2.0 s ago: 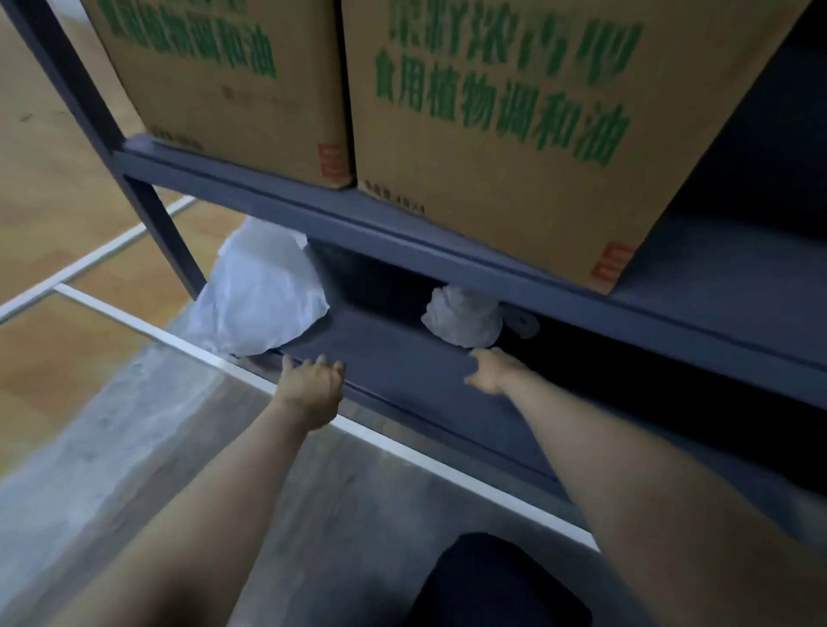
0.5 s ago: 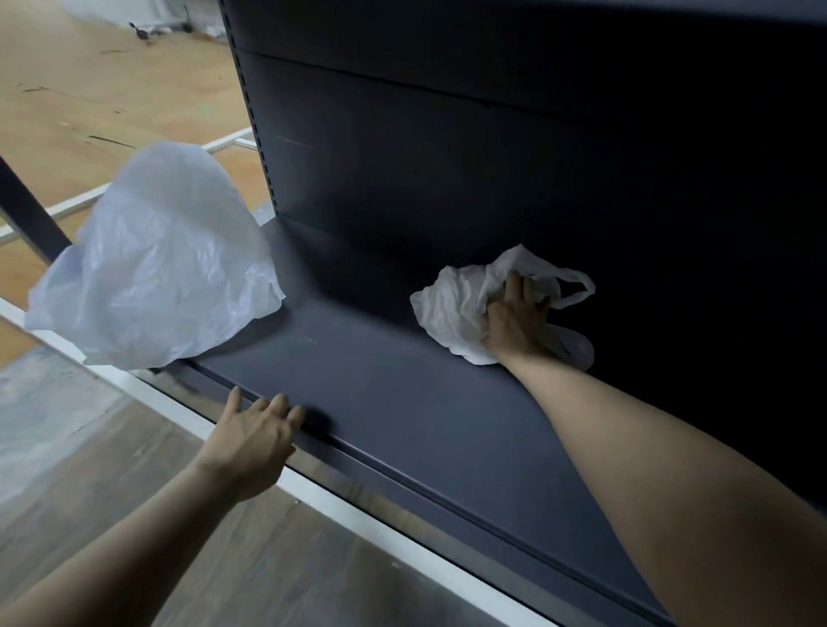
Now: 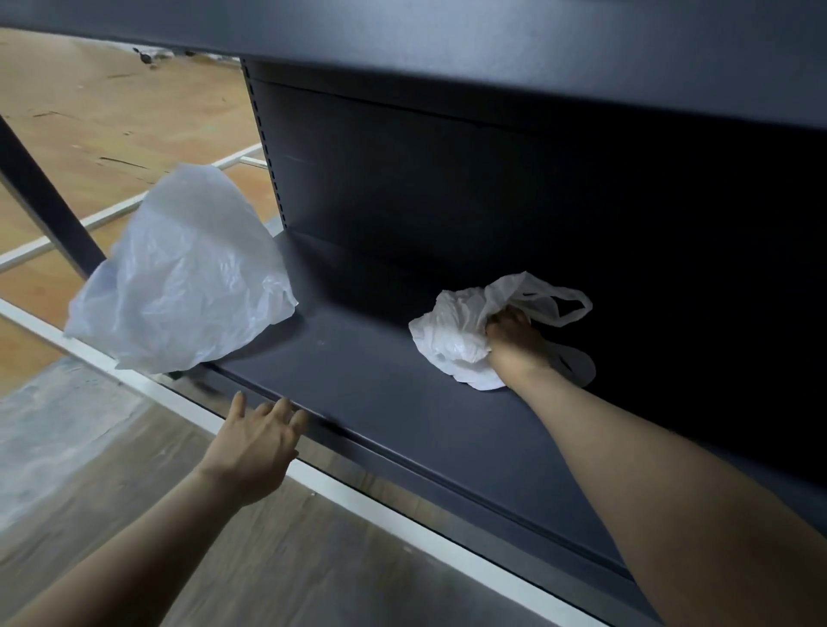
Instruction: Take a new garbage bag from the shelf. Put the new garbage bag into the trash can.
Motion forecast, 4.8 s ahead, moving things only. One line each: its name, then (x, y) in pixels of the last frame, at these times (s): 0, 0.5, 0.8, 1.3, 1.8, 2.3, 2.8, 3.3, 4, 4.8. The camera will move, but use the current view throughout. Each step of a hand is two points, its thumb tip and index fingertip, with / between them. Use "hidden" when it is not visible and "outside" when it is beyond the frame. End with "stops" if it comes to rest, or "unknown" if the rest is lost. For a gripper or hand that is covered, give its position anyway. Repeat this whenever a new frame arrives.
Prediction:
white plastic garbage bag: (473, 331) (471, 365) (423, 403) (179, 467) hidden hidden hidden hidden hidden hidden
left hand: (295, 441)/(302, 402) (216, 487)/(217, 442) (109, 529)/(108, 472) outside unknown
right hand: (498, 340)/(492, 321) (516, 349)/(498, 333) (459, 364)/(450, 370) (205, 401)/(201, 405) unknown

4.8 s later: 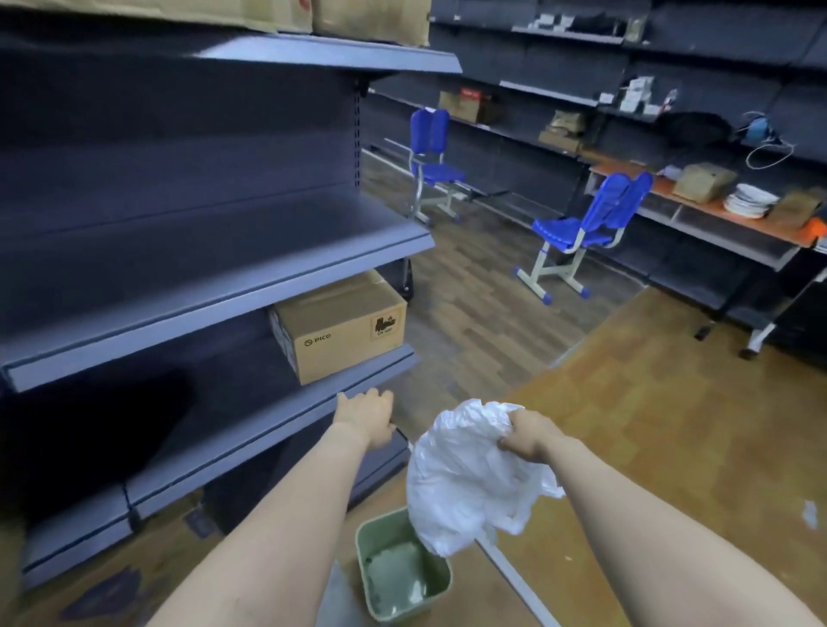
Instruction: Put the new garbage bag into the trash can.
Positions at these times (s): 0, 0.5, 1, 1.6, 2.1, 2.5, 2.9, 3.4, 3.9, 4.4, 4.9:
white plastic garbage bag: (468, 474) (499, 455) (509, 529) (504, 558) (493, 535) (462, 537) (458, 495) (451, 491) (470, 519) (477, 516) (523, 517)
left hand: (391, 422)/(383, 401) (490, 459)/(445, 419) (454, 520)/(442, 489) (458, 502)/(483, 487) (497, 523)/(421, 506) (400, 560)/(413, 558) outside outside/(177, 622) (294, 581)/(302, 583) (409, 422)/(406, 432) (505, 541)/(430, 484)
right hand: (505, 440)/(515, 441) (509, 414)/(498, 405) (502, 494)/(478, 465) (487, 519)/(462, 485) (471, 457)/(483, 464) (486, 497)/(465, 460) (581, 414)/(567, 412) (576, 384)/(571, 385) (522, 432)/(521, 383) (496, 439)/(472, 445) (471, 403)/(470, 417)

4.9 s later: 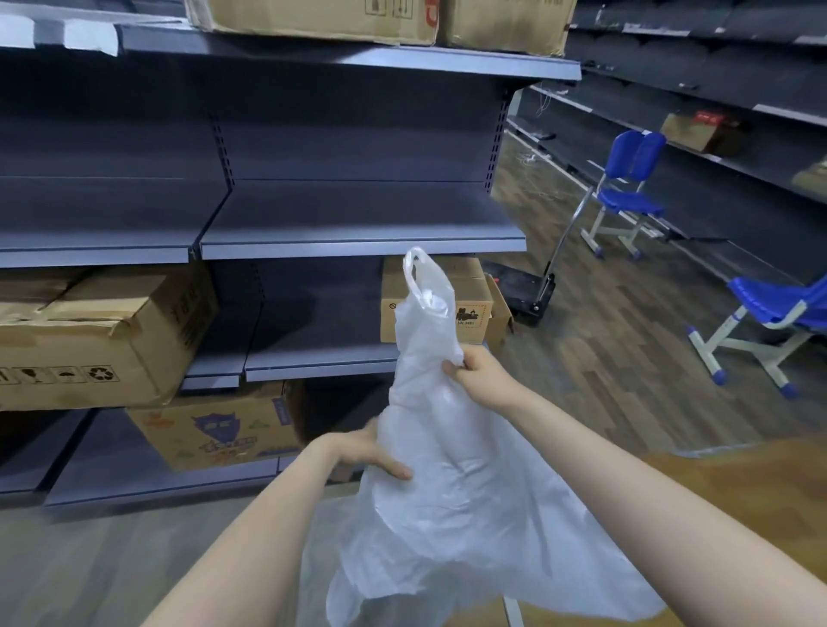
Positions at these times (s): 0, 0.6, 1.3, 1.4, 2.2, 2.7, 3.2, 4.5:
white plastic garbage bag: (452, 485) (425, 512) (435, 500) (410, 494) (419, 437) (460, 452) (440, 535) (400, 494)
left hand: (416, 483)/(403, 429) (367, 430)/(321, 432) (332, 479)/(336, 476) (229, 492)/(230, 495) (315, 512)/(319, 510) (329, 303)/(334, 304) (327, 484)/(330, 459) (401, 446)/(386, 433)
right hand: (445, 367)/(443, 380) (463, 458)/(469, 459) (486, 446)/(486, 452) (579, 466)/(572, 469) (518, 521)/(511, 521) (529, 309)/(519, 300) (499, 425)/(501, 439) (530, 452)/(535, 460)

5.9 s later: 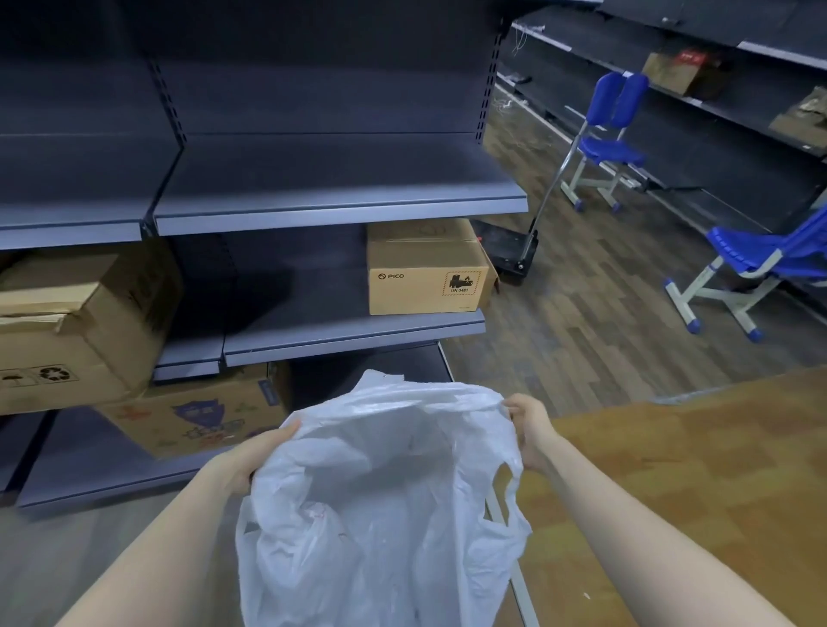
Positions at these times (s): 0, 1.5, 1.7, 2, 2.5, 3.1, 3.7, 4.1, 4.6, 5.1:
white plastic garbage bag: (385, 504) (455, 461) (438, 467) (414, 483) (428, 517) (432, 519) (434, 501) (430, 502) (433, 504) (423, 506)
right hand: (494, 401)/(480, 417) (483, 464)/(476, 459) (451, 472)/(448, 472) (426, 472)/(421, 468) (435, 490)/(429, 486) (475, 472)/(474, 443) (404, 524)/(422, 516) (378, 532)/(369, 518) (450, 486)/(447, 480) (396, 495)/(396, 493)

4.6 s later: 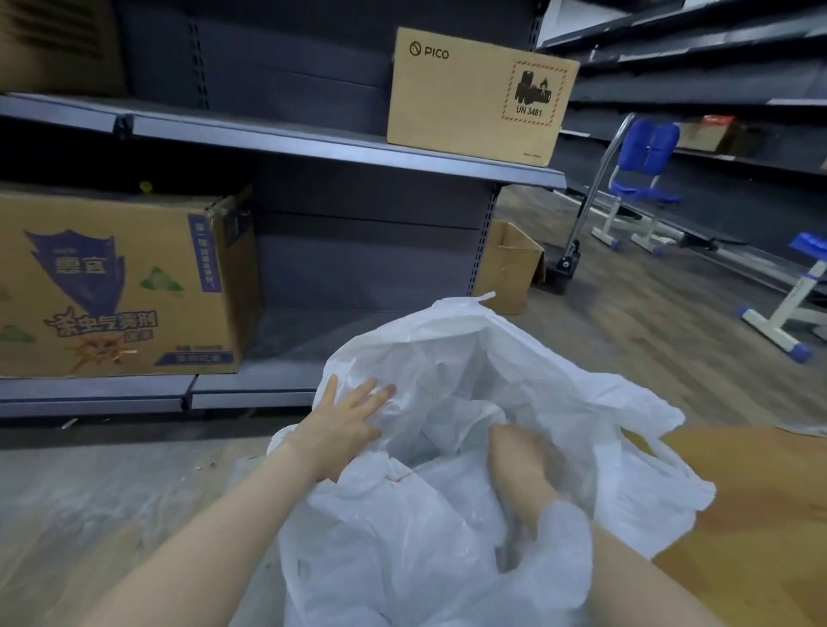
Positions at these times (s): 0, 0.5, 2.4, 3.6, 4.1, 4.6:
white plastic garbage bag: (472, 465) (454, 454) (468, 458) (442, 501) (454, 497) (456, 491)
left hand: (342, 448)/(377, 427) (300, 475)/(350, 424) (416, 496)/(400, 469) (445, 594)/(441, 536) (417, 520)/(395, 527) (424, 560)/(451, 563)
right hand: (505, 439)/(497, 436) (400, 418)/(400, 422) (435, 511)/(449, 521) (480, 563)/(446, 516) unknown

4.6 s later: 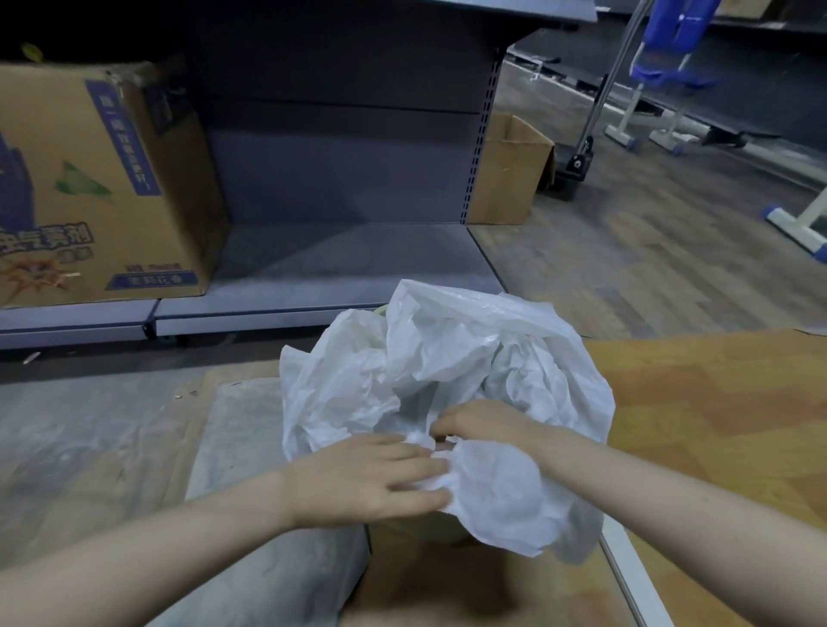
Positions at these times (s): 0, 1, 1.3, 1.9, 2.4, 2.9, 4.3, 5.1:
white plastic garbage bag: (452, 407) (448, 424) (447, 406) (434, 417) (436, 422) (435, 413) (432, 416) (422, 408)
left hand: (415, 483)/(447, 485) (425, 486)/(408, 500) (391, 479)/(367, 479) (309, 289)/(299, 310) (254, 342)/(257, 334) (370, 304)/(354, 309) (384, 329)/(370, 316) (339, 301)/(350, 293)
right hand: (433, 448)/(439, 450) (514, 401)/(536, 338) (475, 361)/(503, 290) (513, 374)/(488, 313) (491, 367)/(500, 320) (481, 359)/(466, 363) (461, 369)/(446, 322) (374, 417)/(375, 352)

